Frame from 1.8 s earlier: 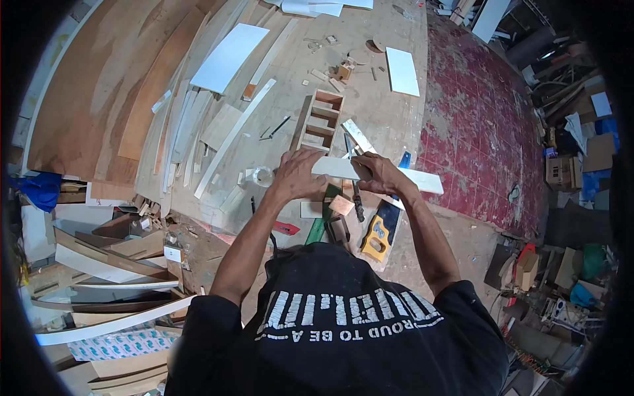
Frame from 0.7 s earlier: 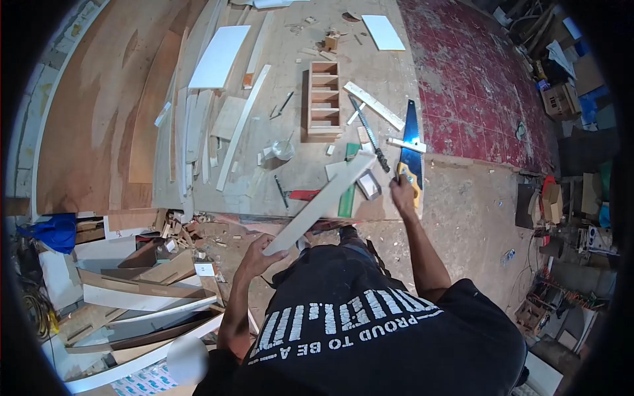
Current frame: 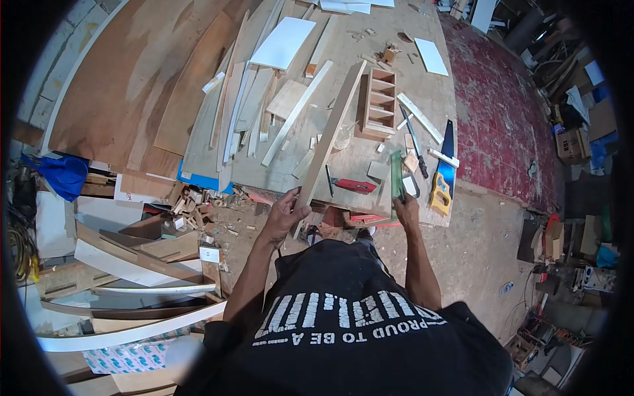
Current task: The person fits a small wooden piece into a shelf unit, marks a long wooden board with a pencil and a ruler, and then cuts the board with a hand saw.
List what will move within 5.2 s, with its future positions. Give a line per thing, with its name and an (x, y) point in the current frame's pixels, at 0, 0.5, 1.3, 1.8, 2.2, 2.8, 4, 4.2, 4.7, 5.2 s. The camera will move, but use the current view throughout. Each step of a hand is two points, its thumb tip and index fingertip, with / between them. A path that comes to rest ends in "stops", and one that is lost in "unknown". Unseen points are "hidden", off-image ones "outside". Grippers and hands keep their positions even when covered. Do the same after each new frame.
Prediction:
long pale wooden board: (330, 136) (345, 108) (351, 96) (354, 99) (354, 103) (354, 100) (352, 91) (354, 90) (357, 90) (363, 90)
green transparent ruler: (397, 182) (391, 190) (360, 192) (356, 195) (357, 193) (359, 189) (355, 184) (357, 185) (360, 183) (365, 183)
dark pencil: hidden (418, 206) (389, 190) (386, 198) (389, 196) (392, 192) (395, 190) (396, 190) (400, 189) (407, 185)
left hand: (311, 209)/(306, 187) (335, 168)/(322, 146) (317, 156)/(316, 153) (313, 158)/(313, 155) (315, 158)/(313, 155) (315, 153)/(314, 151) (312, 149)/(309, 146) (315, 148)/(311, 146) (316, 147)/(314, 144) (320, 147)/(317, 146)
right hand: (392, 198)/(396, 200) (423, 210)/(416, 211) (388, 199)/(393, 203) (384, 203)/(386, 205) (385, 200)/(387, 203) (387, 194)/(390, 203) (390, 195)/(385, 186) (391, 195)/(386, 187) (394, 194)/(388, 184) (398, 191)/(394, 180)

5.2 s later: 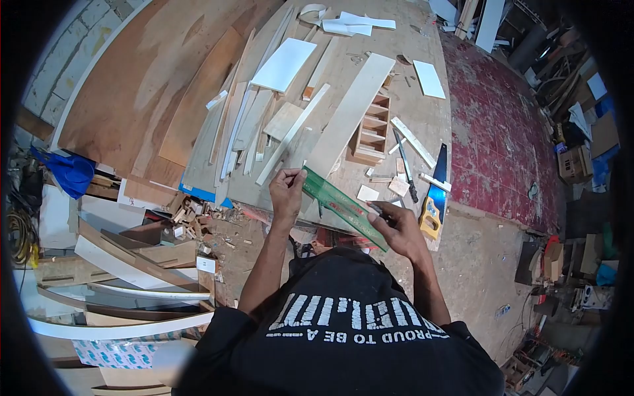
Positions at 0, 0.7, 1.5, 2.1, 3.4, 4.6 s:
long pale wooden board: (347, 118) (366, 131) (346, 115) (351, 115) (354, 116) (356, 120)
dark pencil: (381, 212) (343, 179) (367, 207) (370, 204) stops
left hand: (304, 172)/(301, 170) (317, 175)/(317, 170) (299, 170)/(298, 165) (303, 167)/(302, 163) (306, 164)/(303, 167) (308, 167)/(306, 170)
right hand: (371, 217)/(370, 206) (346, 184)/(341, 172) (359, 212)/(355, 203) (363, 210)/(357, 200) (365, 206)/(359, 197) (369, 209)/(359, 198)

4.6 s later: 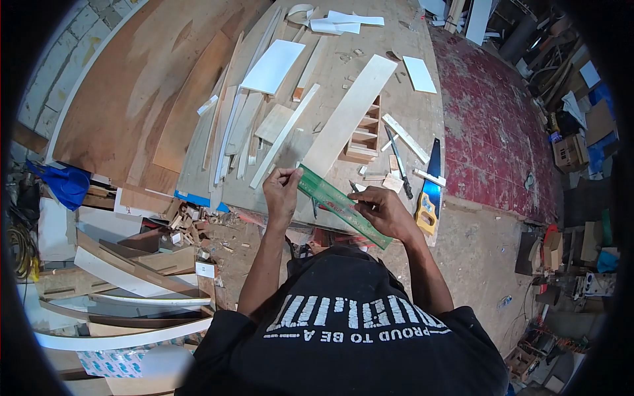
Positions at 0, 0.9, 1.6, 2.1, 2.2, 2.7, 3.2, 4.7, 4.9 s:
long pale wooden board: (346, 119) (349, 123) (353, 128) (356, 133) (362, 136) (361, 133) (363, 135) (320, 143) (313, 143)
green transparent ruler: (343, 206) (340, 208) (341, 216) (346, 217) (348, 222) (352, 216) (351, 217) (398, 216) (389, 207)
dark pencil: (366, 203) (342, 187) (331, 183) (332, 186) (329, 180) (362, 197) (342, 190) hidden hidden
left hand: (299, 169)/(298, 172) (302, 171)/(298, 175) (306, 172)/(302, 178) (309, 177)/(305, 182) (312, 178)/(309, 182) (311, 175)/(307, 180) (315, 174)/(310, 179) (289, 200)/(286, 196) (283, 205)/(278, 197)
right hand: (362, 208)/(351, 197) (347, 193)/(344, 188) (339, 192)/(334, 186) (343, 197)/(339, 190) (339, 192)/(334, 185) (371, 206)/(367, 201) (350, 201)/(345, 191) (417, 229)/(414, 224) (406, 216)/(404, 212)

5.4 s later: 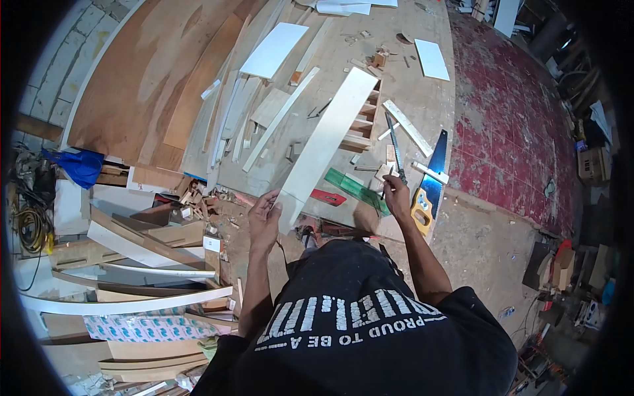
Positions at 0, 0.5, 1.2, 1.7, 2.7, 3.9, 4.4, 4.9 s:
long pale wooden board: (324, 142) (361, 125) (301, 125) (336, 136) (270, 219) (307, 168) (293, 162) (364, 183)
dark pencil: hidden (384, 201) (357, 178) (362, 177) stops
hand saw with yellow handle: (431, 183) (431, 183) (431, 183) (431, 183) (431, 183) (434, 180) (434, 180) (471, 189)
short pale wooden strip: (430, 172) (430, 172) (430, 172) (430, 172) (425, 164) (423, 115) stops
left hand: (279, 204)/(277, 191) (328, 189)/(328, 175) (289, 192)/(286, 176) (311, 195)/(312, 178) (293, 266)/(280, 259) (334, 242)/(318, 229) (311, 234)/(299, 216) (342, 245)/(340, 228)
right hand: (385, 184)/(383, 176) (391, 209)/(391, 201) (362, 185)/(362, 175) (381, 234)/(385, 227) (437, 173)/(436, 170) (417, 228)/(420, 218) (419, 227)/(420, 218) (480, 206)/(486, 204)

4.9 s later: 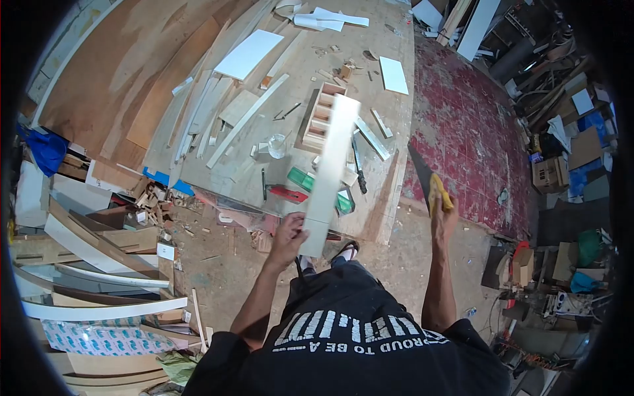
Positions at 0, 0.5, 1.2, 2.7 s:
long pale wooden board: (331, 173) (394, 213) (396, 204) (349, 234)
hand saw with yellow handle: (429, 181) (448, 243) (454, 258) (455, 249)
left hand: (309, 233)/(307, 216) (368, 242)/(371, 231) (371, 233)/(369, 225) (368, 233)/(347, 242)
right hand: (439, 194)/(444, 194) (461, 256)/(454, 262) (464, 268)/(458, 272) (467, 258)/(462, 258)

